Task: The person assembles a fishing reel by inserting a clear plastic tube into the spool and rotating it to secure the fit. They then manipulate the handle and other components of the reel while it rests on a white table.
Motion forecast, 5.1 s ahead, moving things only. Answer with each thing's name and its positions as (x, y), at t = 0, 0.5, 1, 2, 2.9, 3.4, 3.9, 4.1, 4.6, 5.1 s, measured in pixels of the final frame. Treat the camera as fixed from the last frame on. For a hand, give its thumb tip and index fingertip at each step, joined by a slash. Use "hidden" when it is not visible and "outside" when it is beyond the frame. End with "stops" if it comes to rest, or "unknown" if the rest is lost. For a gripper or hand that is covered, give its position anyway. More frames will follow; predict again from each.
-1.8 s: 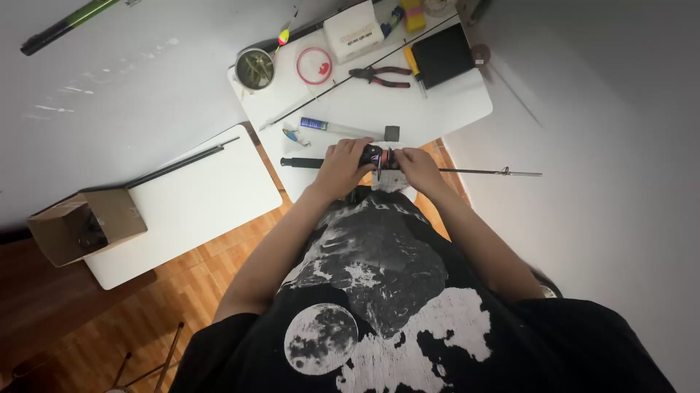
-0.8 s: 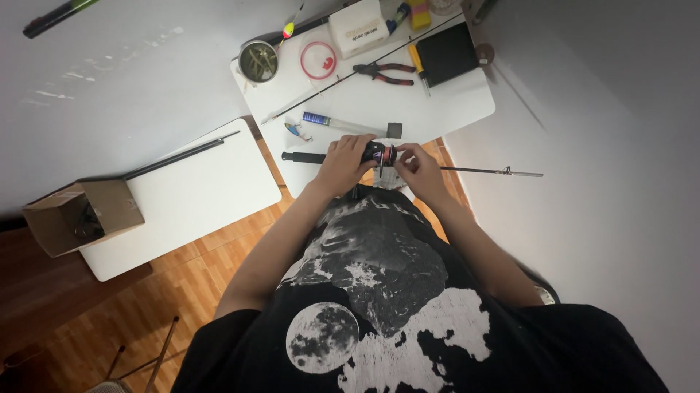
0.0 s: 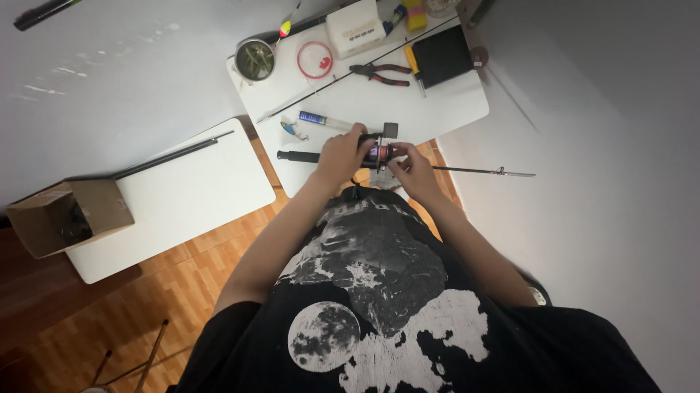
clear plastic tube with blue label: (338, 123) (338, 123) (338, 123) (338, 123) (337, 127) (342, 118) (327, 96) (328, 90) (346, 68) (340, 64)
left hand: (371, 142)/(363, 134) (369, 170)/(369, 139) (364, 137)/(360, 123) (370, 152)/(369, 138) (319, 129)/(318, 114) (315, 131)/(313, 124) (318, 141)/(312, 131) (322, 141)/(317, 131) (322, 129)/(320, 115) (323, 124)/(323, 104)
right hand: (390, 165)/(393, 147) (389, 162)/(391, 149) (389, 163)/(391, 150) (396, 153)/(392, 171) (400, 172)/(399, 163) (392, 184)/(391, 173) (382, 172)/(376, 168) (378, 172)/(374, 173) (401, 157)/(400, 148) (354, 110)/(349, 115)

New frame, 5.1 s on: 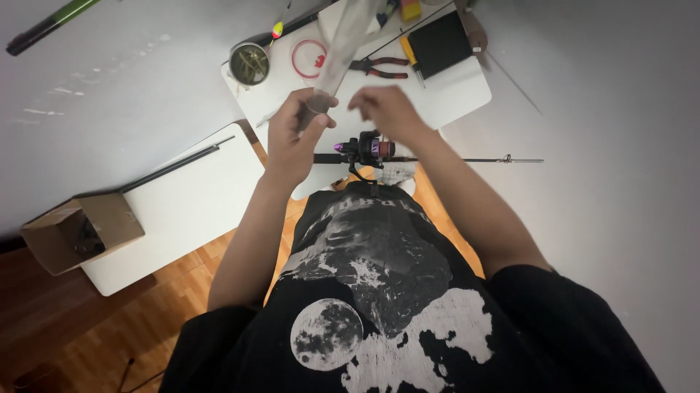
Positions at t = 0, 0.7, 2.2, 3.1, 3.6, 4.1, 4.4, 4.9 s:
clear plastic tube with blue label: (339, 55) (340, 57) (389, 80) (389, 80) (394, 79) (404, 152) (412, 193) (399, 138)
left hand: (324, 117)/(323, 97) (320, 125)/(321, 110) (373, 135)/(363, 128) (372, 131)/(362, 128) (374, 130)/(363, 128) (372, 157)/(385, 144) (388, 195)/(388, 177) (379, 152)/(375, 131)
right hand: (356, 103)/(351, 109) (488, 24)/(472, 33) (395, 152)/(387, 132) (419, 143)/(417, 142) (425, 142)/(427, 139) (423, 152)/(427, 145) (414, 147)/(413, 140) (401, 186)/(397, 183)

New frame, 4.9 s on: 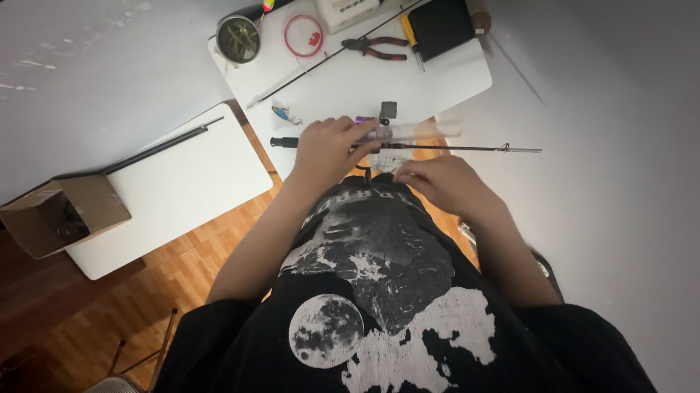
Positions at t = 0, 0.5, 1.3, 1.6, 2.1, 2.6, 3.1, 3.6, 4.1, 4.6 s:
clear plastic tube with blue label: (400, 132) (401, 166) (410, 137) (415, 174) (410, 132) (418, 191) (404, 144) (407, 154) (410, 188) (406, 153)
left hand: (379, 147)/(375, 124) (382, 173)/(385, 152) (385, 149)/(386, 125) (395, 180)/(400, 158) (381, 146)/(377, 121) (394, 198)/(400, 174) (375, 154)/(368, 137) (385, 164)/(384, 143) (386, 193)/(388, 172) (382, 165)/(387, 142)
right hand: (400, 181)/(396, 178) (476, 159)/(475, 155) (399, 205)/(398, 202) (421, 150)/(419, 149) (387, 179)/(384, 178) (418, 133)/(416, 135) (394, 178)/(397, 179) (387, 170)/(383, 175) (403, 148)/(404, 153) (390, 186)/(389, 196)

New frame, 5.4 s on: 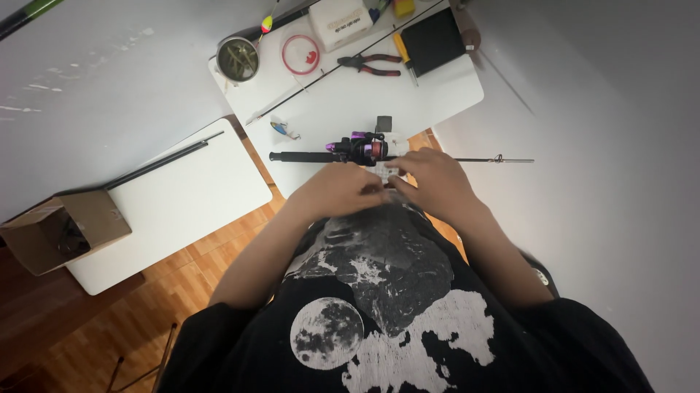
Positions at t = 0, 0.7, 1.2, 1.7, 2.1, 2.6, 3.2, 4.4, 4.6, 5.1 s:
clear plastic tube with blue label: (387, 188) (383, 194) (385, 189) (377, 200) (389, 189) (391, 179) (389, 178) (391, 171) stops
left hand: (387, 200)/(372, 196) (388, 209)/(380, 188) (379, 194)/(368, 183) (377, 212)/(376, 191) (383, 198)/(375, 188) (388, 188)/(381, 170) (380, 186)/(372, 172) (384, 185)/(377, 161) (384, 179)/(376, 165) (383, 178)/(371, 166)
right hand: (392, 181)/(392, 172) (391, 197)/(398, 193) (390, 206)/(396, 179) (384, 206)/(388, 200) (398, 206)/(405, 182) (399, 191)/(403, 172) (398, 184)/(403, 169) (400, 178)/(405, 162) (402, 173)/(412, 165) (391, 174)/(400, 173)

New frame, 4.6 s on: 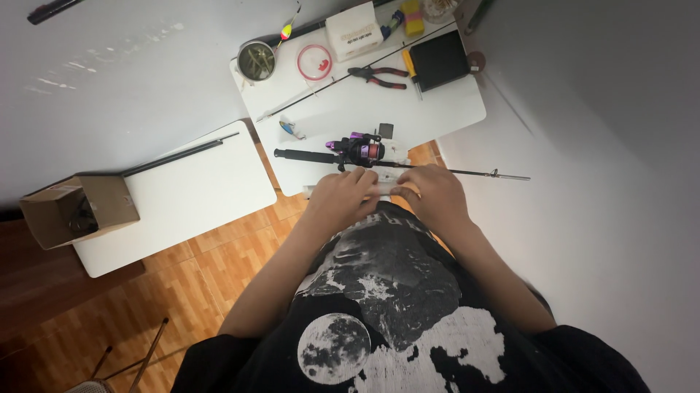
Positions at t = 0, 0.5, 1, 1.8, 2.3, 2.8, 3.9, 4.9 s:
clear plastic tube with blue label: (384, 190) (381, 189) (377, 195) (382, 196) (383, 193) (385, 192) (393, 194) (398, 188)
left hand: (376, 196)/(369, 182) (376, 194)/(364, 182) (373, 198)/(367, 183) (378, 206)/(373, 193) (382, 203)/(379, 188) (380, 200)/(377, 179) (390, 204)/(379, 188) (393, 197)/(386, 184)
right hand: (393, 192)/(404, 184) (383, 192)/(392, 191) (380, 208)/(383, 190) (384, 210)/(389, 186) (384, 203)/(401, 189) (398, 202)/(402, 184) (396, 207)/(400, 182) (407, 198)/(411, 178)

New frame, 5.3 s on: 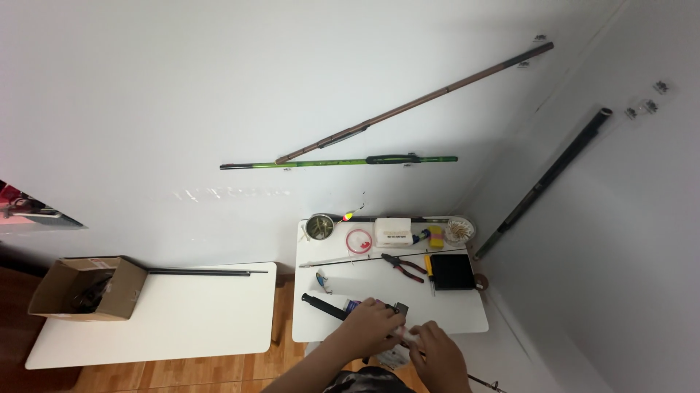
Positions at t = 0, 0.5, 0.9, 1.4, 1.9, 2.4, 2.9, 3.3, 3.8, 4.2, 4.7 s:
right hand: (411, 344)/(414, 333) (405, 347)/(412, 334) (410, 350)/(417, 333) (414, 359)/(427, 338) (415, 347)/(422, 331) (418, 345)/(420, 333) (417, 348)/(406, 336) (410, 347)/(418, 332) (410, 344)/(420, 329) (414, 337)/(419, 331) (406, 347)/(419, 331)

